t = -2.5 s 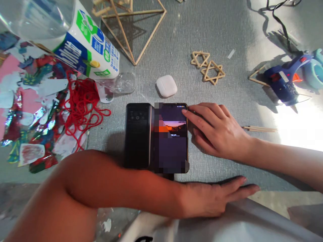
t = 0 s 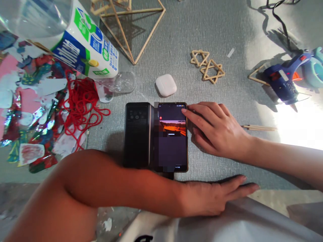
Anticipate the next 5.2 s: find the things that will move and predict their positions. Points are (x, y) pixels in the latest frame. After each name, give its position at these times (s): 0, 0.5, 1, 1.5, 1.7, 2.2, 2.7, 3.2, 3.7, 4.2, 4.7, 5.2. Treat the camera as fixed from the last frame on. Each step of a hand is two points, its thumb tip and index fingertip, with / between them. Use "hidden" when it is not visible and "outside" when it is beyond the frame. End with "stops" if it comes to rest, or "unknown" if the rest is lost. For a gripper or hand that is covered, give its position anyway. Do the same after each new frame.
left hand: (222, 185)/(228, 187) (222, 211)/(223, 192) (217, 220)/(224, 205) (221, 216)/(227, 201) (220, 216)/(228, 220) (219, 218)/(219, 190) (222, 221)/(236, 214) (222, 217)/(218, 224) (218, 220)/(231, 213) (218, 223)/(225, 202) (220, 215)/(218, 182) (223, 210)/(219, 183)

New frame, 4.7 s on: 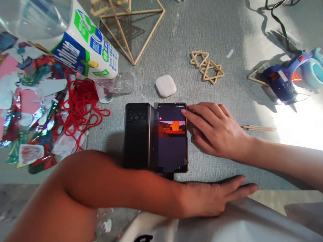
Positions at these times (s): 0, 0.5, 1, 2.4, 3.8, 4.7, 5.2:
left hand: (219, 216)/(218, 183) (223, 211)/(219, 183) (221, 217)/(223, 199) (215, 223)/(225, 203) (226, 206)/(235, 219) (218, 216)/(222, 192) (194, 170)/(190, 165)

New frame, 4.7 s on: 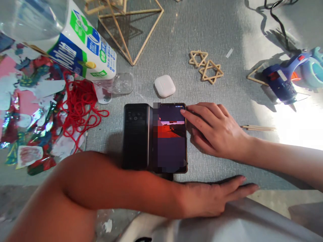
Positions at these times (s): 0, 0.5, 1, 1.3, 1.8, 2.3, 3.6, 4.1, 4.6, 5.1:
left hand: (218, 216)/(221, 192) (194, 170)/(189, 166) (219, 197)/(208, 175) (220, 215)/(223, 219) (222, 196)/(239, 187) (222, 216)/(223, 200) (220, 214)/(223, 218) (221, 205)/(214, 179) (219, 202)/(226, 172) (218, 204)/(214, 172)

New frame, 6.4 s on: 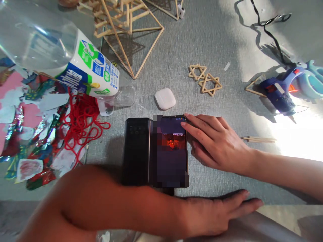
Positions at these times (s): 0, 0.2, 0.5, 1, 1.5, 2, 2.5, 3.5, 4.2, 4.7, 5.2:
left hand: (220, 220)/(227, 212) (220, 221)/(227, 211) (220, 220)/(228, 209) (221, 221)/(214, 181) (222, 222)/(219, 186) (220, 218)/(223, 207) (219, 218)/(226, 205) (224, 226)/(229, 213) (219, 220)/(221, 193) (219, 217)/(223, 199) (220, 217)/(225, 205)

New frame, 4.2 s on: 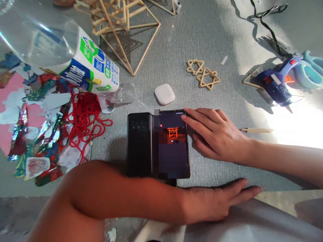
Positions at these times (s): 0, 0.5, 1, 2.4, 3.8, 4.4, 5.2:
left hand: (220, 208)/(222, 184) (220, 205)/(224, 189) (221, 205)/(226, 195) (221, 206)/(226, 193) (197, 170)/(209, 163) (189, 173)/(185, 159) (205, 195)/(202, 178)

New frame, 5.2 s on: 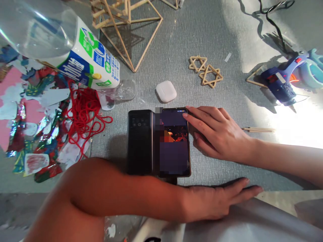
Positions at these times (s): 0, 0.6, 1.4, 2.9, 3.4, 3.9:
left hand: (205, 194)/(203, 176) (188, 172)/(187, 165) (222, 196)/(217, 184) (199, 167)/(196, 164) (208, 190)/(202, 181) (223, 204)/(225, 184)

